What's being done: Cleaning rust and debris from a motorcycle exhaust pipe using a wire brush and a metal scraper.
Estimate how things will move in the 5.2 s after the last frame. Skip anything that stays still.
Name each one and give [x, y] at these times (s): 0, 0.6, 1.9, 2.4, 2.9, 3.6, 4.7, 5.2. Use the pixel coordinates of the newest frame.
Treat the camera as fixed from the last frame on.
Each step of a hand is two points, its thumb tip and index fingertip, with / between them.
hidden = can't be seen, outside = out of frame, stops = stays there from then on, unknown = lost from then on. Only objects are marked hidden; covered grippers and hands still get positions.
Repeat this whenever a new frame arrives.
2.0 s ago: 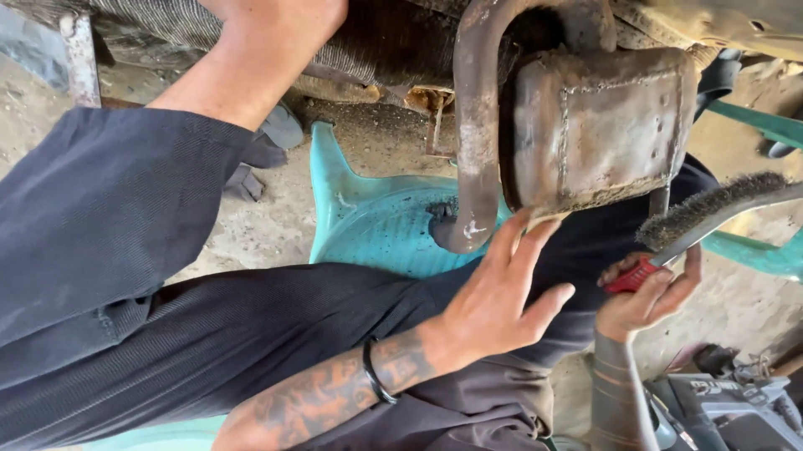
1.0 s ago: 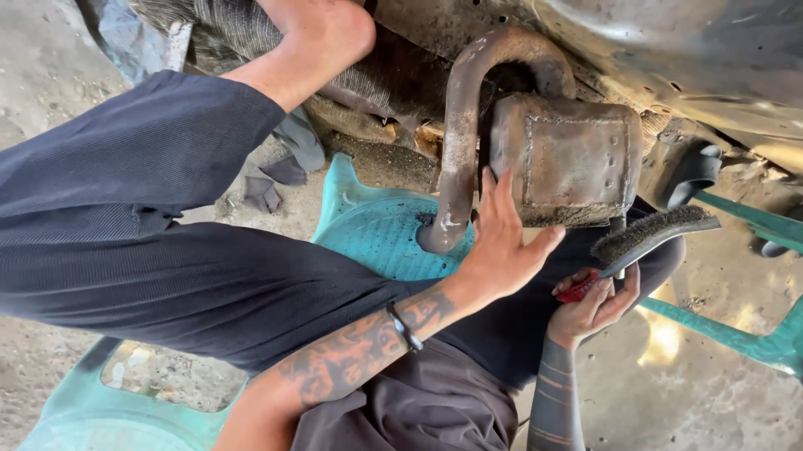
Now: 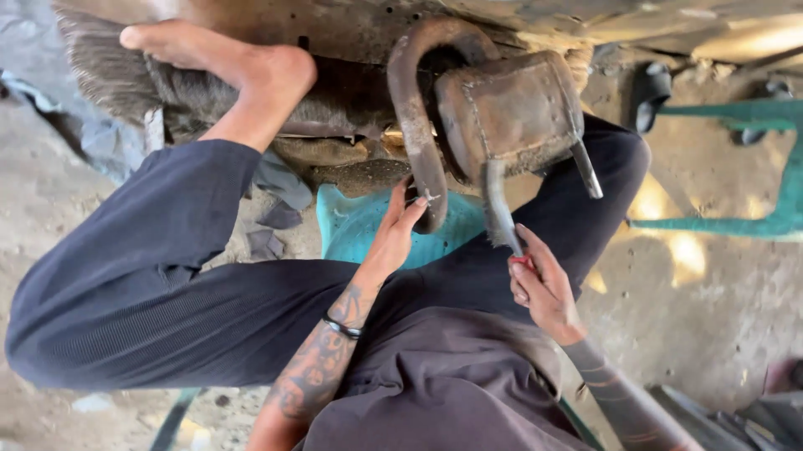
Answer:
left hand: [424, 196]/[409, 171] [433, 194]/[422, 175] [429, 171]/[406, 172] [431, 168]/[406, 171] [429, 172]/[405, 172] [430, 171]/[408, 170] [431, 173]/[412, 167] [436, 168]/[434, 170]
right hand: [520, 264]/[520, 229] [486, 222]/[478, 186] [533, 265]/[522, 230] [519, 256]/[509, 222] [463, 173]/[462, 133] [465, 187]/[465, 150] [491, 237]/[486, 197] [479, 197]/[472, 162]

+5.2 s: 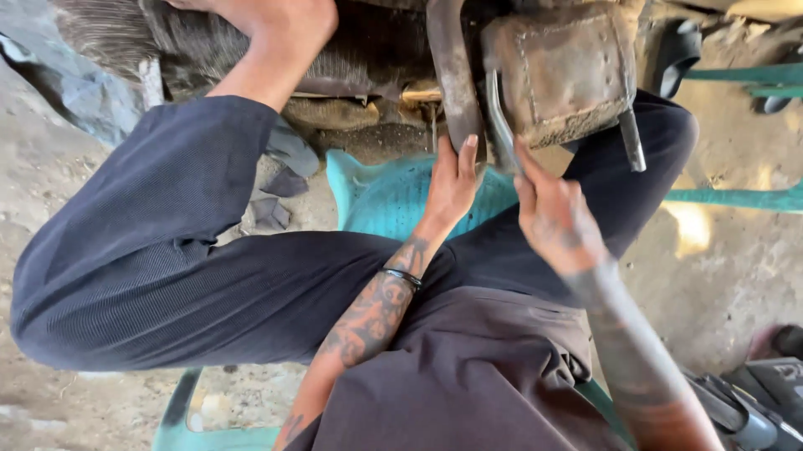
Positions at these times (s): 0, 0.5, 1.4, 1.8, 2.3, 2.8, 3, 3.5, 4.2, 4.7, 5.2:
left hand: [472, 144]/[463, 146] [471, 143]/[464, 144] [468, 148]/[462, 143] [463, 148]/[455, 144] [540, 207]/[516, 166] [561, 160]/[498, 123] [565, 158]/[500, 123] [569, 141]/[508, 101] [581, 111]/[498, 82] [551, 118]/[518, 83] [482, 150]/[429, 111]
right hand: [514, 177]/[509, 138] [514, 172]/[507, 134] [488, 110]/[491, 62] [670, 260]/[652, 217] [655, 214]/[642, 171] [637, 211]/[622, 170] [638, 210]/[624, 169] [635, 207]/[621, 165] [625, 209]/[614, 159] [593, 198]/[611, 158] [676, 147]/[678, 119]

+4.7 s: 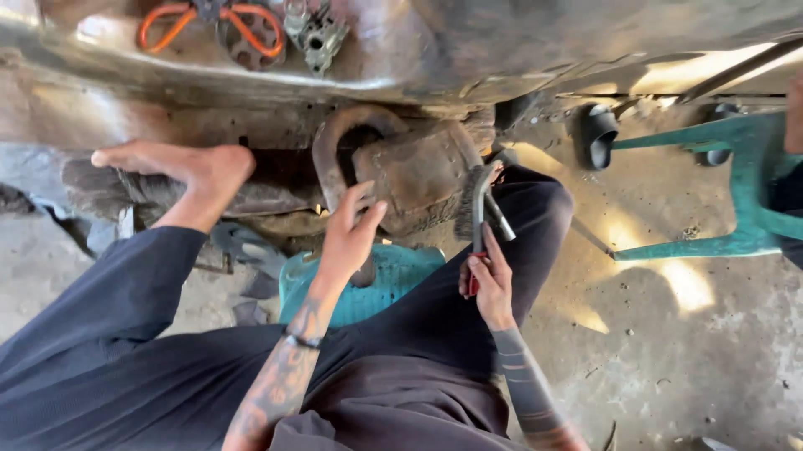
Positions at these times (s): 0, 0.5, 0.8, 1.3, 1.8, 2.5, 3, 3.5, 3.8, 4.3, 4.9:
left hand: [384, 203]/[369, 180] [356, 232]/[323, 208] [363, 226]/[338, 208] [361, 229]/[336, 207] [356, 220]/[327, 199] [358, 222]/[329, 205] stops
right hand: [473, 258]/[483, 223] [530, 208]/[528, 185] [515, 215]/[516, 190] [458, 201]/[455, 189] [416, 203]/[408, 182] [441, 219]/[441, 224] [500, 195]/[504, 191] [455, 224]/[459, 216] [461, 214]/[465, 222] [472, 201]/[477, 210] [497, 204]/[502, 186]

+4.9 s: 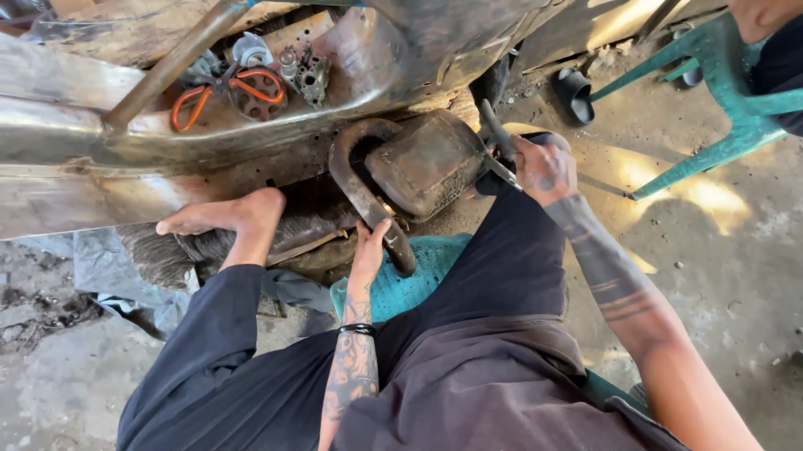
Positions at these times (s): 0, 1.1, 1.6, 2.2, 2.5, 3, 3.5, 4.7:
left hand: [391, 215]/[358, 217] [390, 221]/[372, 210] [388, 219]/[359, 206] [385, 226]/[380, 227] [386, 227]/[391, 226] stops
right hand: [500, 161]/[499, 146] [428, 209]/[413, 193] [437, 267]/[419, 236] [397, 242]/[388, 212] [401, 245]/[392, 214] [400, 244]/[395, 216] [395, 246]/[389, 217] [396, 228]/[391, 207]

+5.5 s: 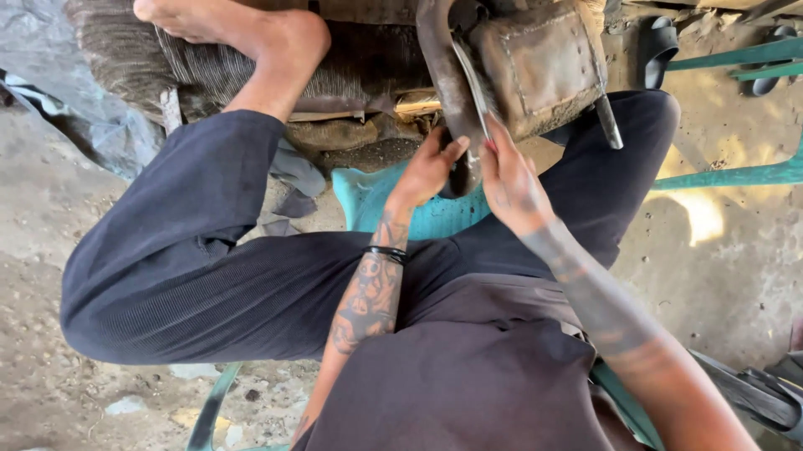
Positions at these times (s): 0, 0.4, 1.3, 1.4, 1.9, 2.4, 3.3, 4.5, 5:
right hand: [484, 146]/[482, 113] [461, 94]/[463, 60] [478, 104]/[476, 75] [485, 124]/[484, 95] [488, 134]/[483, 105] [506, 153]/[499, 126] [485, 125]/[483, 96] [588, 213]/[578, 177] [591, 219]/[575, 191]

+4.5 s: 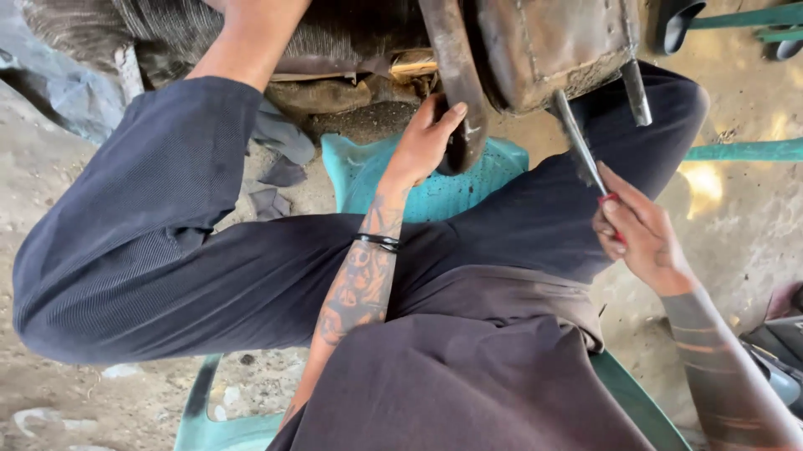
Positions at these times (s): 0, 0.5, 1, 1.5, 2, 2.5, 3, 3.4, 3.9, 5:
left hand: [461, 103]/[462, 92] [467, 107]/[462, 93] [456, 98]/[453, 95] [454, 78]/[454, 77] [454, 77]/[460, 81] [457, 73]/[459, 78] [462, 72]/[461, 75] [460, 66]/[460, 71] [462, 68]/[461, 74] [459, 80]/[456, 75]
right hand: [598, 202]/[589, 160] [598, 203]/[583, 171] [569, 225]/[567, 176] [546, 199]/[556, 149] [551, 180]/[561, 138] [510, 148]/[499, 99] [502, 138]/[498, 84] [516, 134]/[516, 83] [520, 120]/[519, 72] [550, 56]/[546, 5]

